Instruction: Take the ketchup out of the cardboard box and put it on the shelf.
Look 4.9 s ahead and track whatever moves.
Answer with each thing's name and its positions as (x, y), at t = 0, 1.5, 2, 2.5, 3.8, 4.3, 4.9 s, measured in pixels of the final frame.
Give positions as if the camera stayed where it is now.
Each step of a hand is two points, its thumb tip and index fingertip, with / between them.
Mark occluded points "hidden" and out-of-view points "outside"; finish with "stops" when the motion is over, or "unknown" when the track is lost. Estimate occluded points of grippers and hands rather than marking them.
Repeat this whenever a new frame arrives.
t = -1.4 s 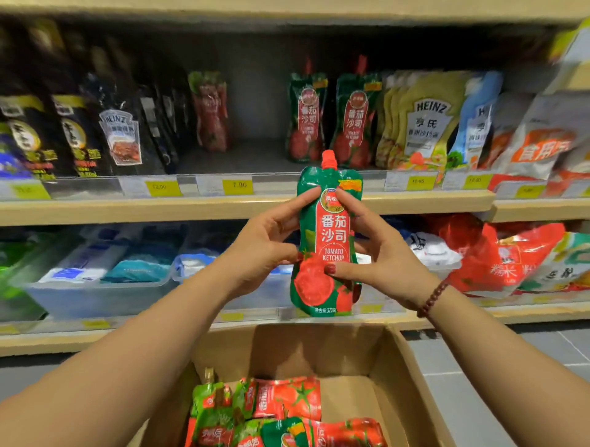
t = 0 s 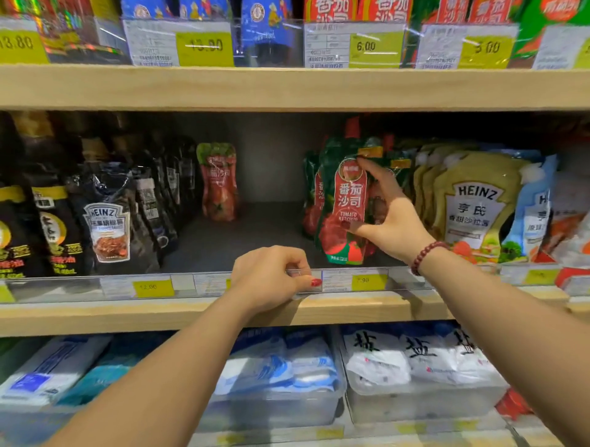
dark green ketchup pouch with red cap: (346, 198) (341, 204) (342, 206) stops
left hand: (321, 274)/(304, 272) (320, 274)/(302, 275) (319, 277)/(305, 277) (335, 327)/(340, 310) outside outside (395, 444)/(410, 413)
right hand: (343, 227)/(355, 162) (318, 250)/(363, 205) (318, 252)/(369, 201) (387, 352)/(421, 294) outside outside outside/(382, 429)

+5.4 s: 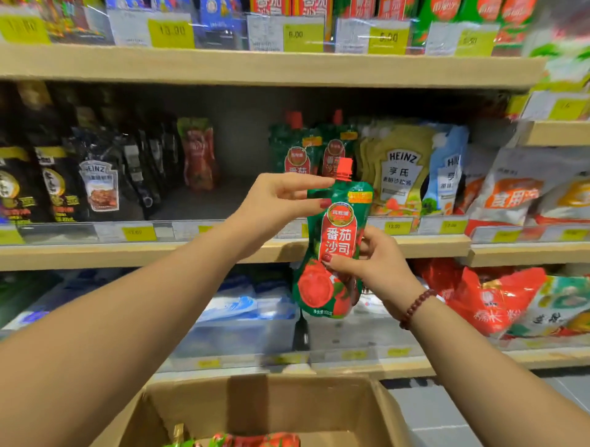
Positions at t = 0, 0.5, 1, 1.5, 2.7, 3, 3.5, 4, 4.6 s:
dark green ketchup pouch with red cap: (334, 247) (361, 157) (351, 170) (346, 174) (349, 171) (347, 172) (350, 177) stops
red ketchup pouch with light green top: (258, 441) (258, 441) (258, 441) (258, 441) (258, 441) (258, 441) (258, 441) (258, 441) outside
left hand: (325, 207)/(333, 185) (288, 222)/(276, 223) (286, 218)/(277, 222) (286, 217)/(276, 222) (286, 215)/(276, 220) (286, 214)/(274, 219) (278, 364)/(279, 346) outside outside
right hand: (323, 263)/(332, 235) (347, 176)/(364, 151) (341, 186)/(360, 175) (335, 190)/(362, 184) (333, 201)/(355, 166) (329, 210)/(358, 160) (301, 407)/(307, 353) outside/(271, 421) outside/(260, 442)

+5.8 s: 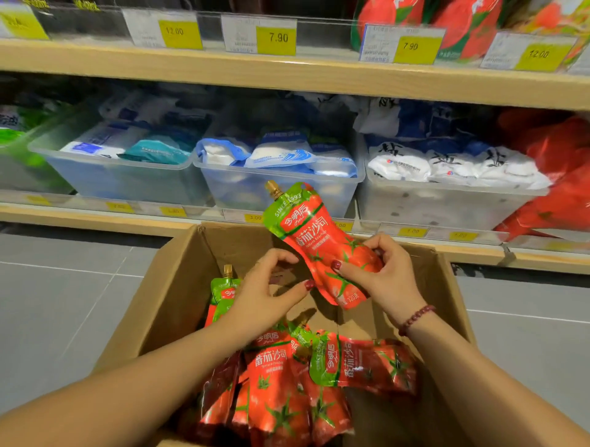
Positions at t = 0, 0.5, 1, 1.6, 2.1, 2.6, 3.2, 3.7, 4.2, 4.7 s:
red ketchup pouch with light green top: (321, 247) (297, 178) outside outside outside outside outside outside outside outside
left hand: (312, 287)/(301, 262) (321, 232)/(280, 115) (252, 46)/outside outside (294, 20)/outside (306, 12)/outside (294, 5)/outside (300, 1)/outside outside (281, 73)/(282, 67)
right hand: (335, 269)/(359, 256) (305, 196)/(336, 194) outside (305, 23)/(301, 34) (309, 21)/(308, 36) (307, 27)/(307, 36) (309, 24)/(308, 36) (309, 24)/(307, 35) (309, 26)/(308, 35) (327, 146)/(323, 117)

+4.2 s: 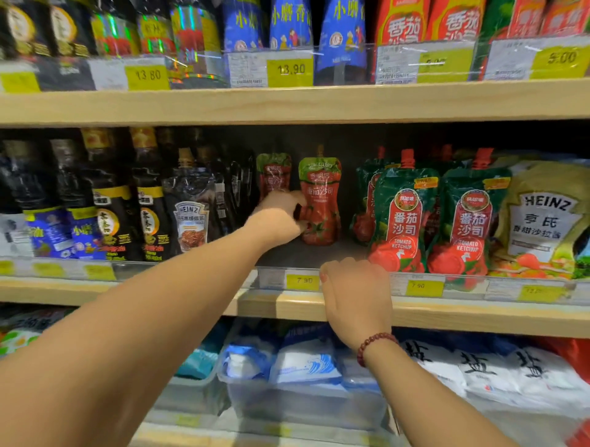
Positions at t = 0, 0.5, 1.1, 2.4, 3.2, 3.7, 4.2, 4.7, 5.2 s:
red ketchup pouch with light green top: outside outside outside outside (352, 374) (334, 267) (332, 197) (316, 223) (319, 223)
left hand: (307, 223)/(307, 202) (309, 336)/(310, 328) outside (314, 442)/(299, 380) outside/(345, 386) (345, 350)/(334, 293) (292, 288)/(292, 265) (295, 280)/(287, 278) (293, 277)/(288, 275)
right hand: (328, 276)/(327, 278) (357, 399)/(350, 366) outside outside (350, 403)/(437, 271) (329, 300)/(340, 203) (324, 225)/(341, 150) (311, 253)/(316, 196) (308, 252)/(325, 196)

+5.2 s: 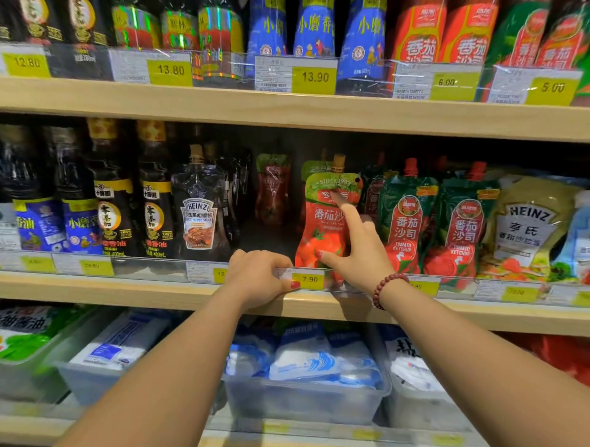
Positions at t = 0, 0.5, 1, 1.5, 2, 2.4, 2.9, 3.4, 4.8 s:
red ketchup pouch with light green top: (326, 224) (326, 221) (322, 215) (320, 213) (317, 204) stops
left hand: (300, 274)/(294, 273) (301, 275)/(293, 266) (302, 275)/(295, 265) (301, 275)/(294, 265) (298, 278)/(292, 263) (299, 364)/(304, 337) outside outside (367, 356)/(382, 293)
right hand: (316, 251)/(334, 198) (316, 253)/(327, 188) (326, 237)/(321, 181) (318, 242)/(319, 182) (309, 273)/(328, 221) (363, 425)/(366, 369) outside/(417, 442) outside outside/(396, 329)

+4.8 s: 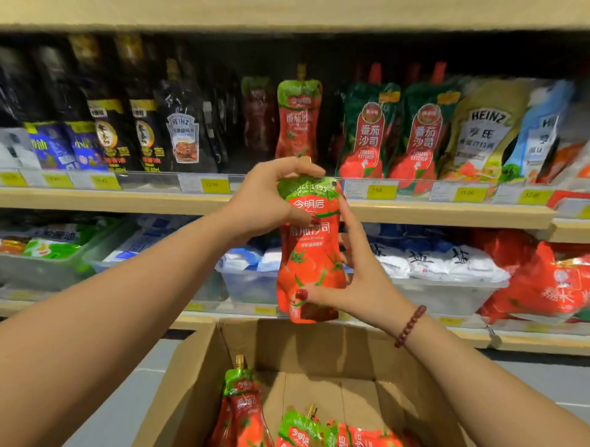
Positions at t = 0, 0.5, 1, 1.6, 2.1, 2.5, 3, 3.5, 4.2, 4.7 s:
red ketchup pouch with light green top: (311, 249) (298, 166) (281, 107) (251, 119) (247, 128) (246, 128) (249, 130) (253, 131) (250, 123) (250, 123)
left hand: (313, 224)/(325, 174) (296, 131)/(290, 67) (258, 166)/(260, 153) (256, 167)/(254, 176) (256, 167)/(258, 174) (256, 169)/(255, 176) (255, 171)/(253, 179) (255, 173)/(252, 181) (252, 168)/(249, 174) (253, 296)/(256, 294)
right hand: (298, 290)/(332, 199) (283, 210)/(308, 120) (264, 143)/(286, 63) (246, 152)/(257, 150) (245, 168)/(240, 96) (249, 161)/(235, 94) (250, 146)/(237, 95) (249, 150)/(230, 131) (258, 191)/(258, 164) (254, 353)/(255, 329)

